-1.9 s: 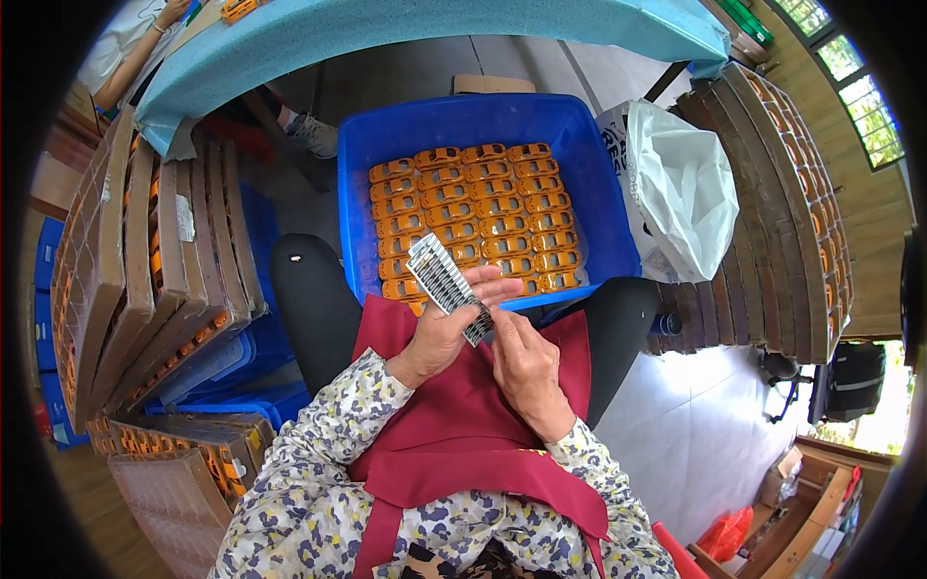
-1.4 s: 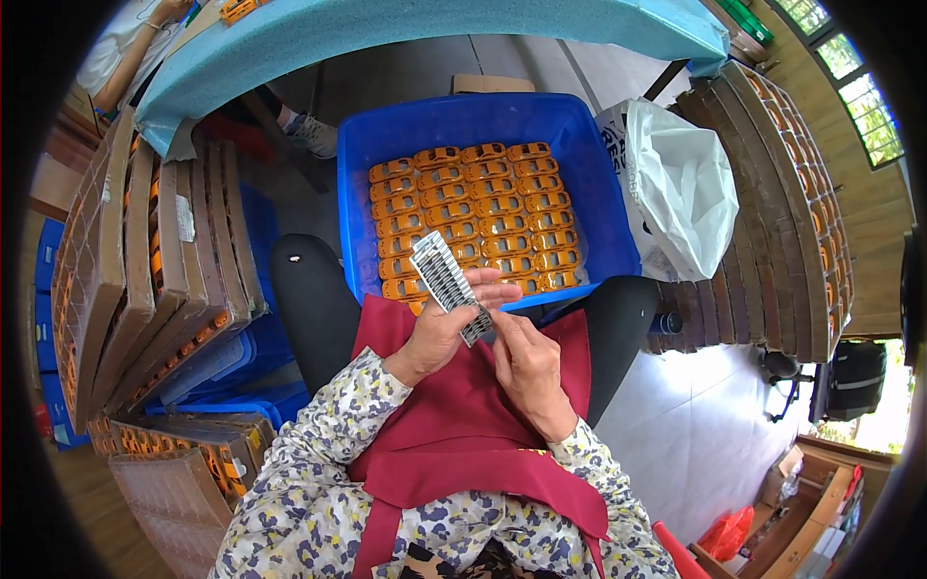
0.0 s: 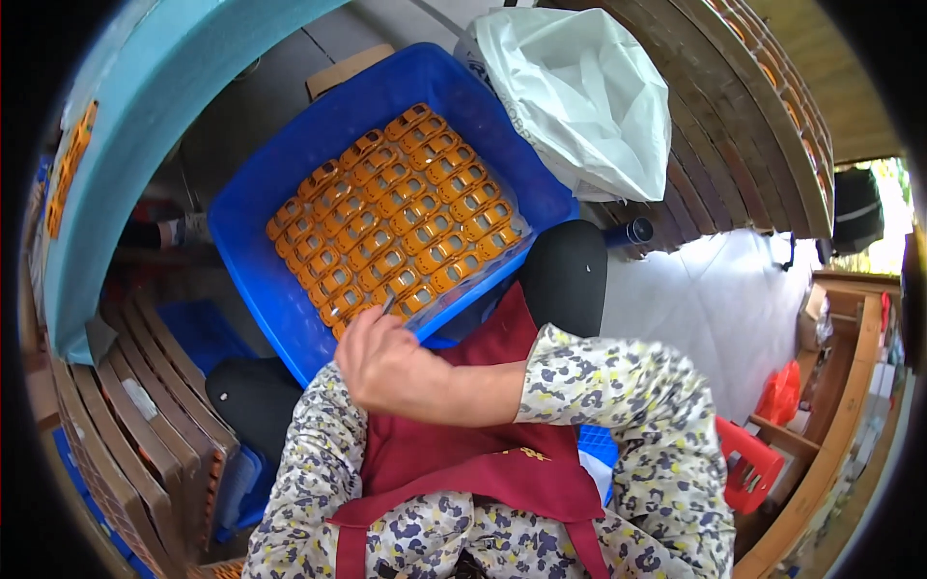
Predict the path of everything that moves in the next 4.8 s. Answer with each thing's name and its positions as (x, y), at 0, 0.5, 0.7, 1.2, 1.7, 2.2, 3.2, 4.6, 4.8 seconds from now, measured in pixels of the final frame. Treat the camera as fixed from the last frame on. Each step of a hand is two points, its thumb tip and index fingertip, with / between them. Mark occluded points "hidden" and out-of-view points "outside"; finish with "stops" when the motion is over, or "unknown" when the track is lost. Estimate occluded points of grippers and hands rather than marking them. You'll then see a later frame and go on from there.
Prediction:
black-and-white sticker sheet: (377, 306) (365, 307) (360, 280) (370, 332) (378, 333) (378, 332) (379, 335) hidden (42, 246)
black tweezers: (388, 305) (430, 318) (444, 322) (429, 363) (429, 369) (426, 372) (427, 372) (434, 349) (437, 348)
orange toy car shell: hidden hidden (373, 297) (394, 351) (400, 354) (401, 354) (400, 358) (44, 283) (52, 250)
left hand: (389, 330)/(380, 321) (381, 320)/(372, 317) (377, 305)/(368, 304) (392, 360)/(390, 348) (398, 364)/(399, 350) (397, 365)/(399, 351) (400, 365)/(402, 355) (51, 309)/(50, 300) (54, 263)/(50, 254)
right hand: (378, 338)/(374, 312) (414, 334)/(408, 319) (454, 337)/(448, 329) (442, 373)/(435, 362) (438, 377)/(435, 370) (435, 380)/(434, 375) (437, 380)/(432, 374) (445, 360)/(437, 351) (448, 357)/(437, 346)

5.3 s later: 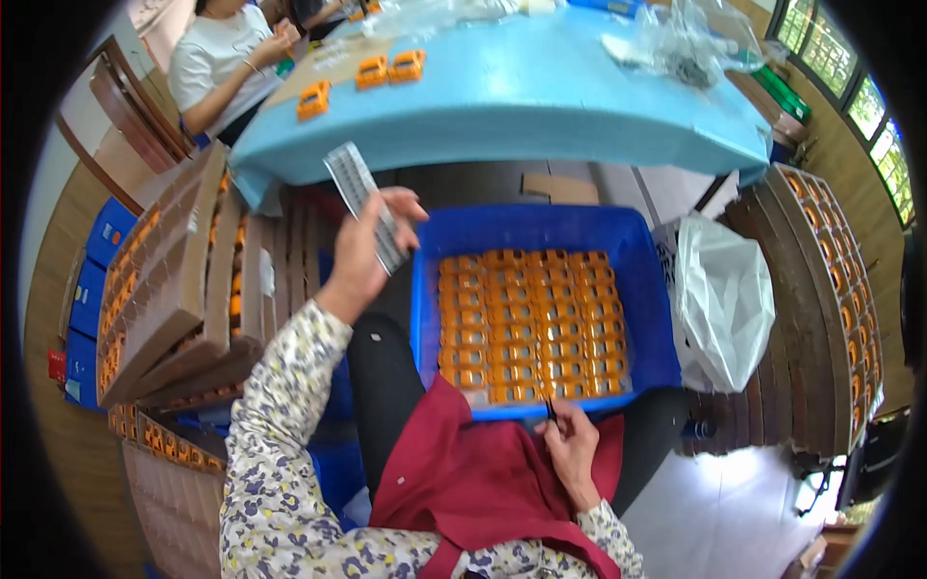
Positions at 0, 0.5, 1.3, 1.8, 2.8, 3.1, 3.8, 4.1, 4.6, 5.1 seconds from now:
black-and-white sticker sheet: (366, 207) (486, 369) (492, 378) (493, 377) (506, 377) (491, 341) (533, 385) (533, 360) (515, 392) (518, 396)
black tweezers: (550, 411) (528, 408) (529, 418) (530, 418) (537, 416) (577, 400) (584, 396) (576, 404) (537, 436) (530, 442)
orange toy car shell: (514, 392) (514, 392) (514, 392) (514, 392) (514, 392) (514, 392) (525, 388) (530, 386) (518, 413) (518, 416)
left hand: (369, 192)/(405, 195) (488, 352)/(531, 365) (492, 363)/(535, 376) (494, 362)/(537, 377) (521, 377)/(543, 377) (507, 366)/(511, 364) (525, 401)/(518, 403) (529, 389)/(524, 385) (514, 421)/(517, 412) (510, 424)/(520, 418)
right hand: (551, 423)/(551, 409) (532, 420)/(533, 402) (536, 432)/(536, 417) (538, 431)/(537, 415) (548, 427)/(544, 415) (578, 409)/(575, 400) (585, 407)/(583, 396) (576, 419)/(572, 405) (541, 450)/(540, 437) (535, 455)/(535, 445)

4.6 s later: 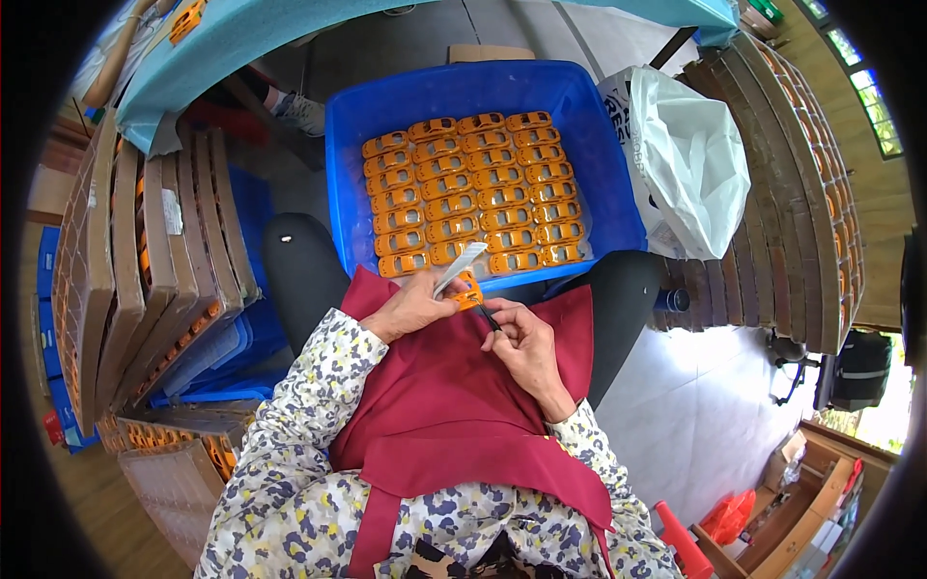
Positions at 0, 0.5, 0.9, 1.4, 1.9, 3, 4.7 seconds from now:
black-and-white sticker sheet: (458, 269) (462, 274) (462, 274) (464, 276) (464, 277) (171, 35) (407, 272)
orange toy car shell: (466, 294) (466, 299) (465, 300) (466, 301) (465, 302) (178, 36) (181, 23)
left hand: (461, 304)/(464, 293) (457, 308)/(468, 299) (456, 308)/(470, 299) (455, 311)/(469, 302) (457, 310)/(467, 304) (178, 47)/(175, 44) (451, 301)/(465, 239)

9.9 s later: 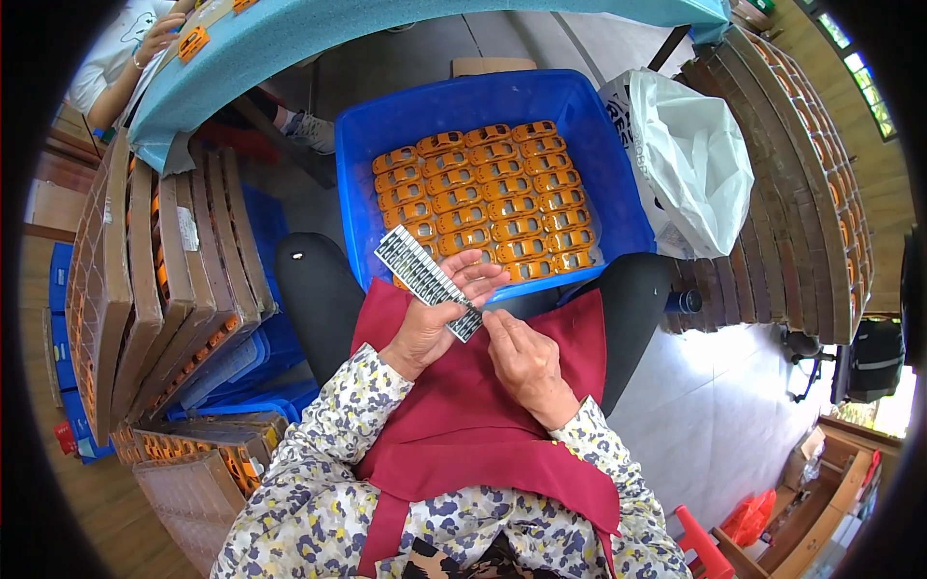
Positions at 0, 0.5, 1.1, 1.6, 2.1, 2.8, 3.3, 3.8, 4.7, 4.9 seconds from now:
black-and-white sticker sheet: (429, 284) (427, 285) (429, 287) (431, 283) (429, 284) (438, 265) hidden hidden (426, 263) (421, 266)
black tweezers: (477, 310) (480, 310) (479, 313) (678, 278) (737, 296) (730, 275) (718, 290) (717, 294) (748, 199) (741, 232)
left hand: (473, 310)/(477, 253) (472, 313)/(479, 254) (472, 314)/(479, 256) (462, 299)/(474, 282) (466, 304)/(477, 278) (466, 292)/(474, 280) unknown
right hand: (495, 337)/(490, 312) (497, 338)/(494, 310) (495, 338)/(492, 313) (691, 294)/(694, 280) (738, 311)/(743, 297) (731, 294)/(737, 271) (726, 316)/(730, 290) (720, 316)/(727, 297) (748, 217)/(752, 209) (743, 247)/(743, 235)

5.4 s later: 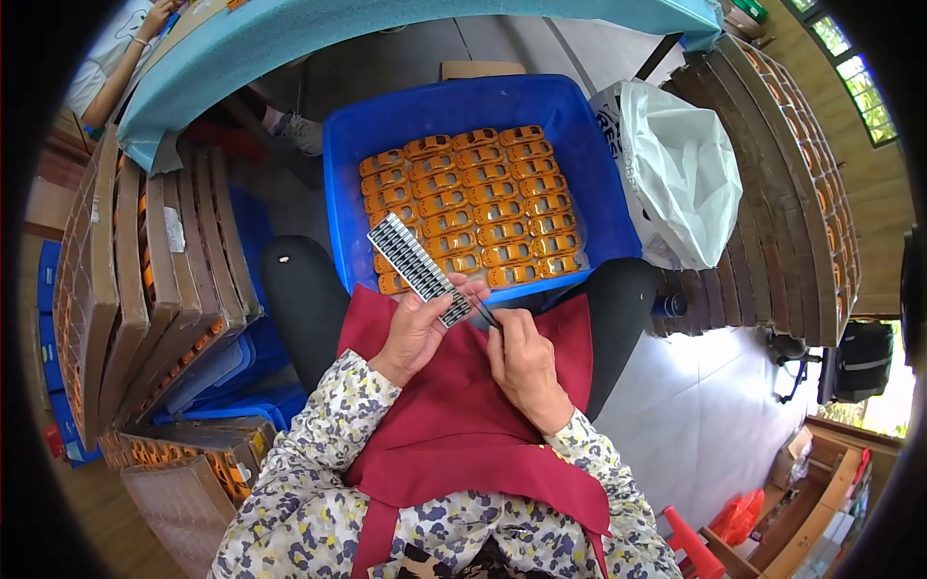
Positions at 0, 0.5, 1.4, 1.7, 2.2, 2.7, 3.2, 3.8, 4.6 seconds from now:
black-and-white sticker sheet: (420, 271) (423, 273) (425, 275) (426, 276) (427, 278) (423, 278) (424, 280) (423, 282) (404, 258)

